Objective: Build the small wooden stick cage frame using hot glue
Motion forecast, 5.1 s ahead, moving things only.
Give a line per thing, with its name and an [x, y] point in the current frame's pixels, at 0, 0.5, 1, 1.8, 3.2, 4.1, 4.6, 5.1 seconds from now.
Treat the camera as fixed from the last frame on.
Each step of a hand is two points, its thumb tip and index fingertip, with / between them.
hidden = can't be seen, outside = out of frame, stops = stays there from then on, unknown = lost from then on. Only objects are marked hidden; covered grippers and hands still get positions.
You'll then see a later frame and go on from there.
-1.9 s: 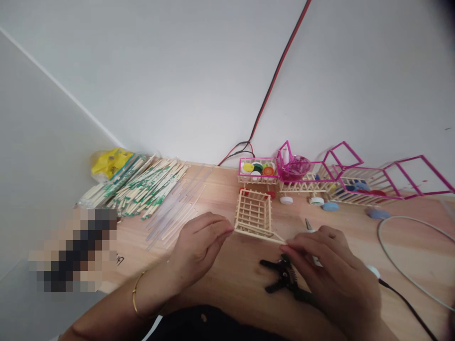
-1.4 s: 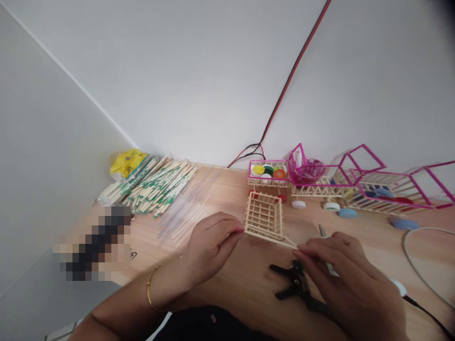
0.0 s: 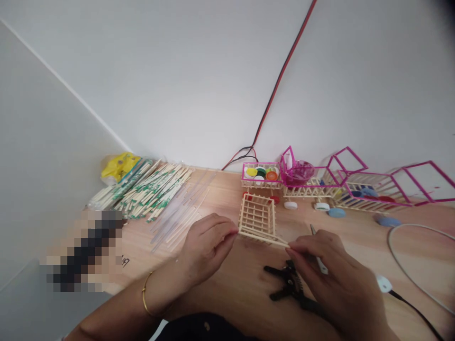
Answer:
thin wooden stick: [264, 240] [262, 240] [264, 244] [266, 276] [306, 322] [309, 333] [286, 301] [279, 282]
white hot glue gun: [323, 262] [323, 262] [323, 262] [323, 262] [323, 262] [323, 262] [354, 293] [341, 278]
left hand: [232, 236]/[239, 232] [231, 237]/[238, 231] [231, 240]/[239, 238] [260, 281]/[266, 278] outside/[316, 330] outside [294, 308]/[288, 302] [286, 286]/[280, 280]
right hand: [293, 249]/[291, 250] [293, 252]/[291, 251] [295, 257]/[296, 252] [277, 293]/[268, 281] [313, 336]/[303, 332] [315, 335]/[308, 325] [382, 313]/[366, 289] [361, 286]/[338, 261]

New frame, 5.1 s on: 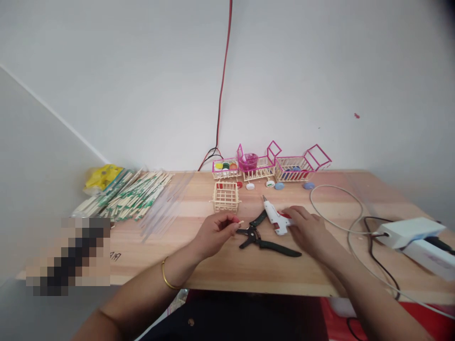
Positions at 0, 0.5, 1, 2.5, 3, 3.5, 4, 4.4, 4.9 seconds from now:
thin wooden stick: [238, 224] [237, 226] [232, 220] [232, 252] [233, 265] [238, 265] [233, 256] [221, 254] [192, 249]
white hot glue gun: [278, 219] [296, 209] [301, 213] stops
dark green-handled cutting shears: [259, 238] [259, 238] [262, 239] [256, 244] [257, 252] [259, 251] [259, 244] [265, 247] [278, 232]
left hand: [241, 223]/[240, 225] [239, 225]/[239, 226] [233, 221]/[232, 223] [242, 249]/[250, 225] [241, 261]/[252, 251] [249, 260]/[255, 250] [245, 255]/[250, 242] [226, 257]/[224, 253] [192, 251]/[203, 250]
right hand: [293, 224]/[280, 214] [299, 222]/[296, 208] [279, 247]/[264, 229] [266, 256]/[247, 233] [269, 267]/[248, 251] [262, 257]/[247, 244] [263, 252]/[250, 245] [275, 259]/[250, 238] [271, 239]/[276, 223]

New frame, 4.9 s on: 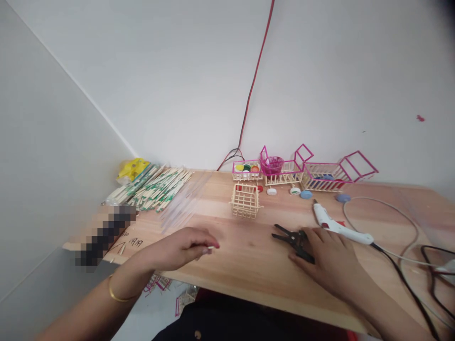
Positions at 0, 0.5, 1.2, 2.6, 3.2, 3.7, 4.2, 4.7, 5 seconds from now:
thin wooden stick: [209, 248] [239, 232] [249, 211] [245, 202] stops
left hand: [209, 251]/[219, 251] [243, 231]/[244, 223] [230, 210]/[239, 208] [227, 206]/[229, 204] [230, 205]/[230, 200] [232, 202]/[230, 200] stops
right hand: [293, 251]/[299, 234] [281, 240]/[282, 228] [270, 218]/[268, 220] [266, 209]/[264, 209] [266, 210]/[265, 209] [266, 211]/[264, 210] [265, 213]/[264, 211] [266, 211]/[265, 210] [266, 209]/[264, 210]

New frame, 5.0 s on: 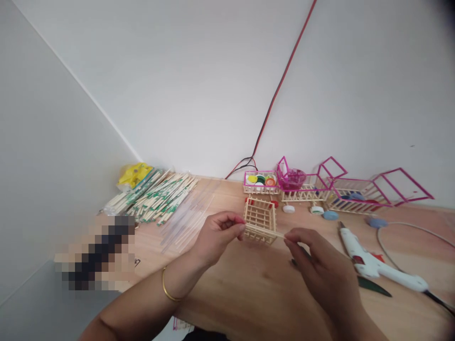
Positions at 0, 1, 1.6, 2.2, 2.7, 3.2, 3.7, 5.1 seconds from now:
thin wooden stick: [265, 231] [265, 230] [264, 228] [270, 226] [260, 269] stops
white hot glue gun: [369, 262] [369, 262] [369, 262] [369, 262] [369, 262] [364, 258] [357, 254] [361, 268]
left hand: [248, 227]/[245, 225] [247, 229]/[245, 224] [247, 228]/[245, 224] [237, 220]/[242, 214] [243, 228]/[248, 219] [251, 237]/[254, 236] [251, 244]/[257, 233] [261, 239]/[264, 234]
right hand: [292, 241]/[288, 241] [291, 243]/[286, 243] [290, 242]/[287, 243] [303, 246]/[297, 244] [289, 273]/[278, 266] [384, 279]/[369, 264] [382, 270]/[365, 252] [336, 273]/[342, 278]

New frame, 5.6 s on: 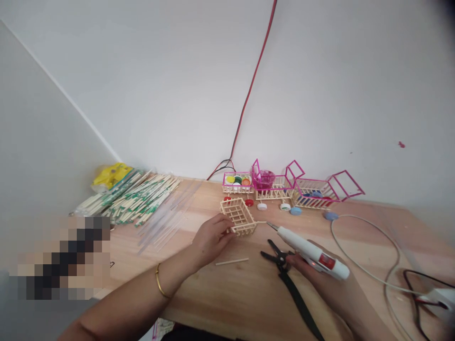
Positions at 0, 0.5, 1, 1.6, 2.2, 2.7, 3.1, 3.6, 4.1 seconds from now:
white hot glue gun: [311, 251] [313, 251] [313, 252] [301, 271] [279, 260] [279, 260] [279, 263] [317, 252] [333, 263]
right hand: [290, 253]/[296, 259] [290, 253]/[296, 259] [291, 251]/[295, 256] [276, 268]/[287, 276] [259, 261]/[272, 269] [259, 261]/[274, 270] [260, 263]/[275, 273] [316, 269]/[314, 256] [331, 267]/[326, 253]

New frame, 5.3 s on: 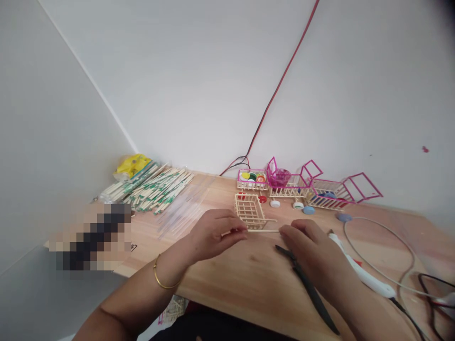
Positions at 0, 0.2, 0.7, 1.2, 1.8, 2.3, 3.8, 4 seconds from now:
thin wooden stick: [262, 231] [260, 236] [262, 223] [262, 221] stops
left hand: [248, 237]/[248, 233] [247, 239]/[249, 239] [240, 224]/[246, 223] [241, 223]/[247, 222] [240, 221]/[243, 220] stops
right hand: [284, 228]/[286, 238] [282, 231]/[280, 241] [285, 226]/[287, 228] [284, 224]/[285, 228] [283, 223]/[284, 227] [283, 223]/[284, 218] [279, 222]/[281, 212] [278, 222]/[280, 212]

